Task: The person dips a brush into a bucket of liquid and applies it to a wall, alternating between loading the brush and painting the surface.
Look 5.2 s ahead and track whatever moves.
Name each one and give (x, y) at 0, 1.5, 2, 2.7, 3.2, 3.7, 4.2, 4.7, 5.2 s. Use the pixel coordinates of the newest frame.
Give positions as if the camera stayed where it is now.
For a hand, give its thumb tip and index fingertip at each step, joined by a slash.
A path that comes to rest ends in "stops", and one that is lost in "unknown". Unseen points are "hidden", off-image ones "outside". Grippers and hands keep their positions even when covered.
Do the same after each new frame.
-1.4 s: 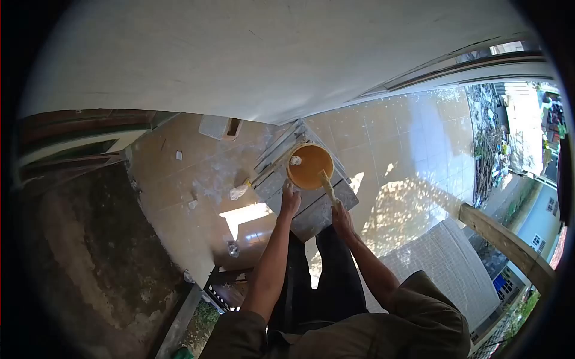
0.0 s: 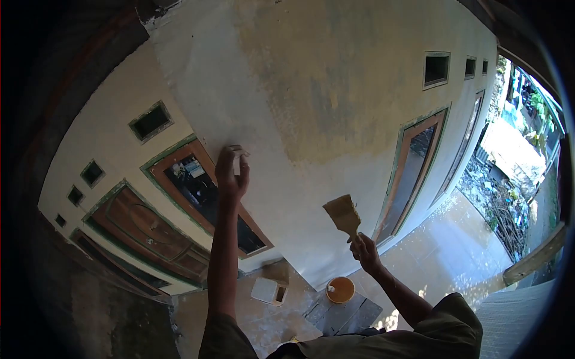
wide paintbrush: (345, 218) hidden hidden outside outside outside (274, 35) (250, 8) outside

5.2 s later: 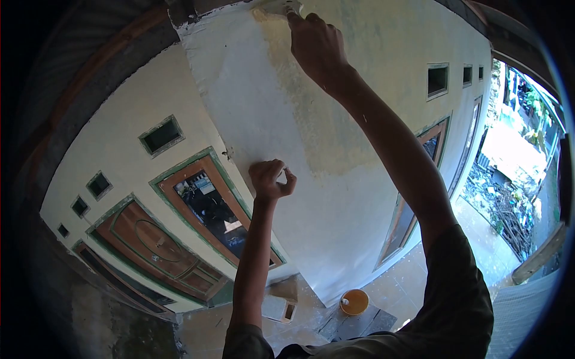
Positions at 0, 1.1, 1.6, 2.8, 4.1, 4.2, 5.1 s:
wide paintbrush: (281, 8) (302, 72) hidden (299, 36) (319, 118) (327, 148) hidden
right hand: (296, 29)/(294, 20) (333, 71)/(330, 66) (307, 12)/(307, 5) (309, 70)/(307, 56) (341, 149)/(334, 131) (346, 175)/(340, 160) outside

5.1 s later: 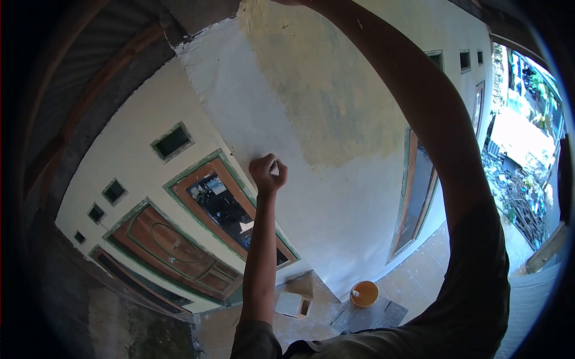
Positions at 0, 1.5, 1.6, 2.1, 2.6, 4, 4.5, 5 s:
wide paintbrush: hidden (316, 92) (297, 51) (257, 5) (312, 140) hidden outside (260, 4)
right hand: outside (335, 89)/(332, 81) (324, 58)/(322, 51) (279, 21)/(280, 16) (336, 159)/(329, 149) unknown

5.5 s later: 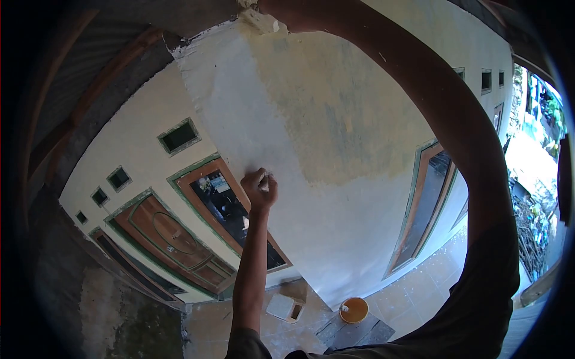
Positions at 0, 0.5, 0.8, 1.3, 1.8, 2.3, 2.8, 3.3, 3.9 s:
wide paintbrush: (257, 15) (267, 3) (255, 15) (313, 168) (277, 71) (302, 133) (354, 263) (369, 306) (362, 314)
left hand: (271, 176)/(268, 181) (272, 174)/(268, 180) (271, 176)/(267, 181) (270, 175)/(268, 180) (271, 174)/(266, 180) (269, 176)/(267, 181) (269, 194)/(270, 191) (325, 264)/(328, 260) (347, 326)/(338, 325)
right hand: (284, 16)/(279, 10) (299, 10)/(302, 4) (272, 31)/(274, 20) (336, 188)/(331, 177) (302, 64)/(305, 59) (326, 164)/(319, 146) (360, 274)/(367, 272) (371, 314)/(375, 313) (365, 317)/(368, 319)

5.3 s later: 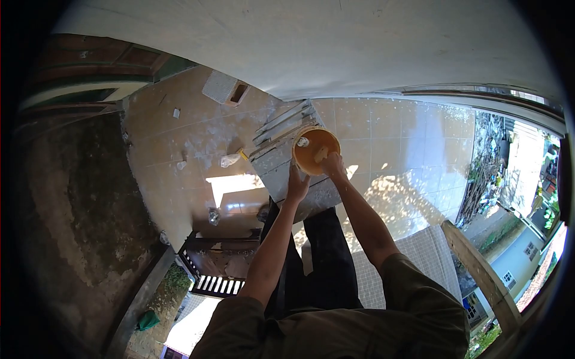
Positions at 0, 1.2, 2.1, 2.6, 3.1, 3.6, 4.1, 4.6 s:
wide paintbrush: (322, 155) (329, 163) (331, 170) stops
left hand: (309, 174)/(296, 157) (302, 177)/(295, 157) stops
right hand: (321, 159)/(327, 159) (332, 184)/(337, 184) (335, 192)/(337, 191) stops

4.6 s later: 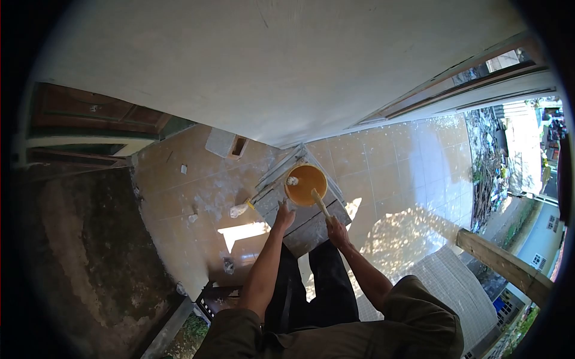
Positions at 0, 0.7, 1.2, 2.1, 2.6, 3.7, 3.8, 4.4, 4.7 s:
wide paintbrush: (320, 203) (326, 214) hidden hidden hidden hidden hidden hidden hidden
left hand: (293, 211)/(284, 196) (85, 186)/(115, 213) unknown
right hand: (327, 221)/(330, 220) (337, 234)/(336, 238) unknown

